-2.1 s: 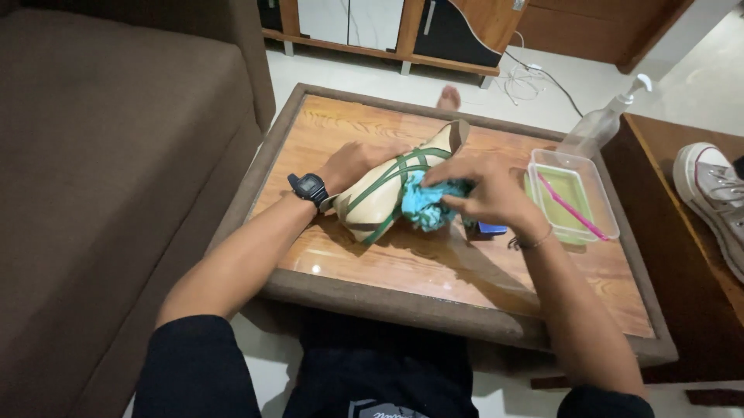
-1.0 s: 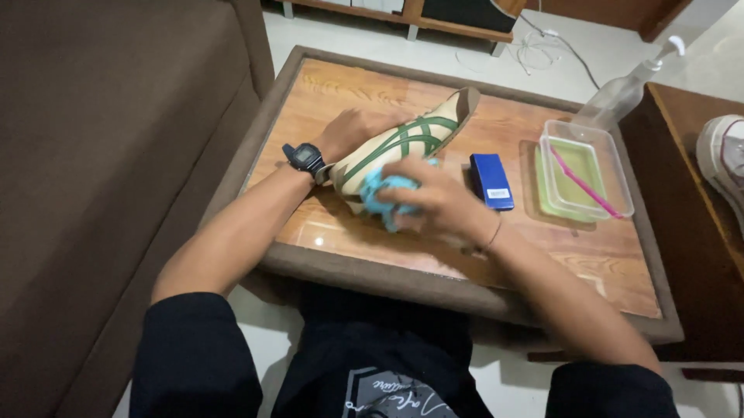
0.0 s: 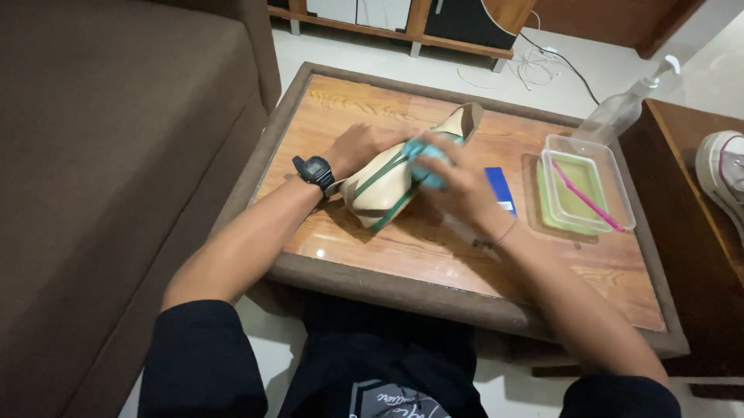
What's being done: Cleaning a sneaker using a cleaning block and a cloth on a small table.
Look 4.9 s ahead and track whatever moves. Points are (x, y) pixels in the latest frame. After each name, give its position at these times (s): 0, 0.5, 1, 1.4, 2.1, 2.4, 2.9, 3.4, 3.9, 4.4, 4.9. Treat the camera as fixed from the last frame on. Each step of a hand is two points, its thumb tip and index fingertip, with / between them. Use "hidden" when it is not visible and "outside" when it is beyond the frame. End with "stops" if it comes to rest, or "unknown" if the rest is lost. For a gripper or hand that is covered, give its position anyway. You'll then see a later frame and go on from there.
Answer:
turquoise patterned cloth: (430, 161) (390, 205) (462, 126) (408, 185) (433, 191) (421, 211) (420, 214) (489, 135) (493, 139) (499, 143) (499, 143)
blue cleaning block: (500, 190) (500, 190) (500, 190) (500, 190) (500, 190) (500, 190) (500, 190) (500, 190) (500, 190) (625, 135) (615, 160)
left hand: (403, 153)/(420, 137) (396, 151)/(416, 133) (406, 153)/(422, 138) (399, 155)/(416, 134) (404, 156)/(420, 134) (401, 153)/(417, 135) (401, 154)/(417, 136) (399, 153)/(422, 138) (394, 150)/(419, 131) (386, 148)/(414, 130) (392, 146)/(417, 130)
right hand: (414, 175)/(408, 159) (387, 223)/(379, 213) (465, 138)/(457, 119) (391, 204)/(383, 201) (420, 199)/(425, 177) (406, 215)/(408, 199) (408, 215)/(409, 199) (496, 133)/(495, 119) (482, 159)/(502, 152) (573, 154)/(581, 130) (578, 168)/(581, 155)

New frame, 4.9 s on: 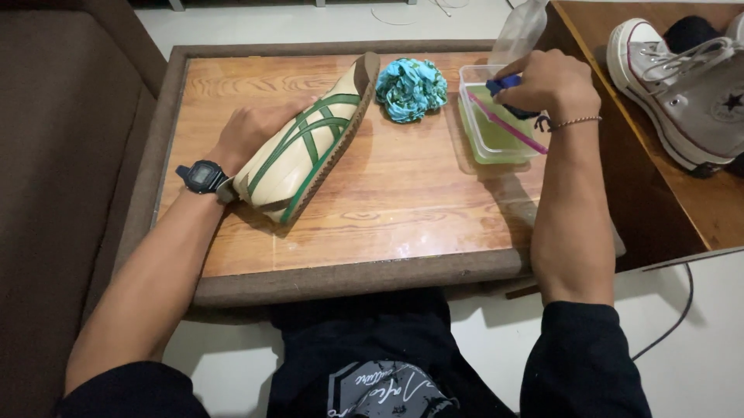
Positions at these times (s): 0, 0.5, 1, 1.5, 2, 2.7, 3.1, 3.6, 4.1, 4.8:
beige sneaker with green stripes: (308, 143) (308, 142) (312, 143) (323, 143) stops
blue cleaning block: (509, 93) (308, 183) (326, 136) (319, 175) (320, 184) (305, 221) (316, 183) (322, 179) (334, 173) (345, 144)
left hand: (298, 123)/(316, 98) (306, 135)/(315, 106) (310, 135)/(319, 102) (313, 129)/(323, 101) stops
right hand: (498, 96)/(499, 81) (338, 195)/(304, 171) (355, 148)/(335, 126) (356, 179)/(328, 162) (358, 189)/(336, 177) (347, 226)/(327, 223) (360, 183)/(336, 170) (358, 180)/(338, 162) (363, 177)/(345, 158) (366, 150)/(350, 136)

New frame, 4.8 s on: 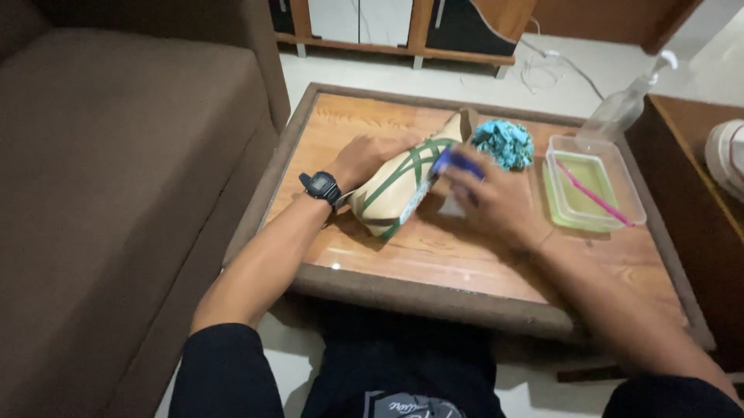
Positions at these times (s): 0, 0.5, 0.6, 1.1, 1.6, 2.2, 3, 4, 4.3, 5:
blue cleaning block: (458, 171) (457, 147) (450, 155) (456, 153) (449, 158) (436, 156) (458, 162) (477, 159) (475, 151) (498, 158)
right hand: (453, 187)/(443, 173) (458, 168)/(450, 148) (446, 175)/(439, 155) (441, 176)/(435, 156) (436, 188)/(428, 168) (449, 192)/(440, 164) (454, 192)/(445, 171) (467, 189)/(455, 164) (465, 179)/(456, 154) (496, 187)/(481, 163)

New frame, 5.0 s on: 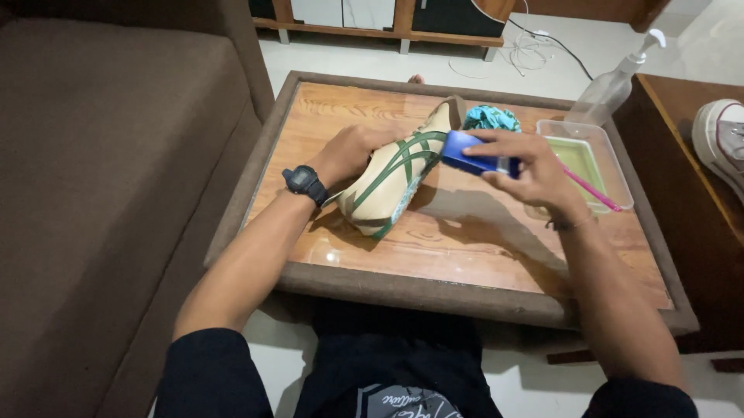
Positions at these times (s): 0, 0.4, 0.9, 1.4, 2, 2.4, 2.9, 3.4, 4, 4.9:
turquoise patterned cloth: (492, 122) (492, 122) (474, 128) (416, 153) (409, 210) (416, 182) (429, 188) (422, 193) (385, 227) (375, 230)
blue cleaning block: (478, 156) (465, 192) (468, 213) stops
left hand: (399, 158)/(412, 144) (386, 165)/(405, 140) (376, 164)/(393, 147) (384, 163)/(398, 142) (387, 165)/(400, 147) stops
right hand: (484, 176)/(468, 153) (479, 211)/(458, 179) (471, 157)/(465, 128) (410, 183)/(406, 153) (401, 222)/(390, 215) (408, 200)/(408, 169) (421, 209)/(423, 184) (416, 207)/(411, 187) (384, 243)/(376, 241) (372, 263)/(374, 256)

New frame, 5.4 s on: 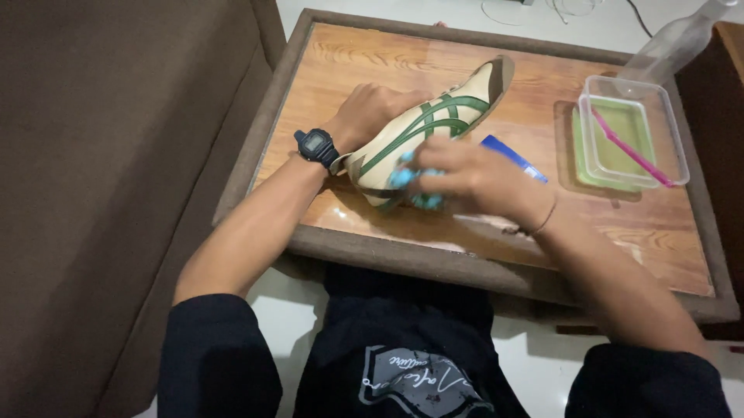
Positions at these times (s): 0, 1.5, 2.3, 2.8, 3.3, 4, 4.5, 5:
beige sneaker with green stripes: (425, 132) (415, 142) (421, 135) (418, 139) (417, 139) (415, 136) (403, 119) (401, 119)
turquoise patterned cloth: (416, 181) (483, 91) (410, 140) (461, 115) (458, 131) (519, 78) (515, 80) (507, 84)
left hand: (414, 118)/(429, 104) (410, 114)/(432, 96) (414, 122)/(413, 111) (420, 120)/(435, 104) (417, 119)/(434, 103) (406, 116)/(424, 100) (390, 102)/(412, 82) (388, 101)/(415, 82)
right hand: (413, 199)/(406, 196) (453, 135)/(432, 105) (411, 166)/(392, 149) (446, 143)/(456, 131) (452, 146)/(459, 134) (531, 66)/(538, 53) (562, 77)/(549, 63) (505, 96)/(513, 85)

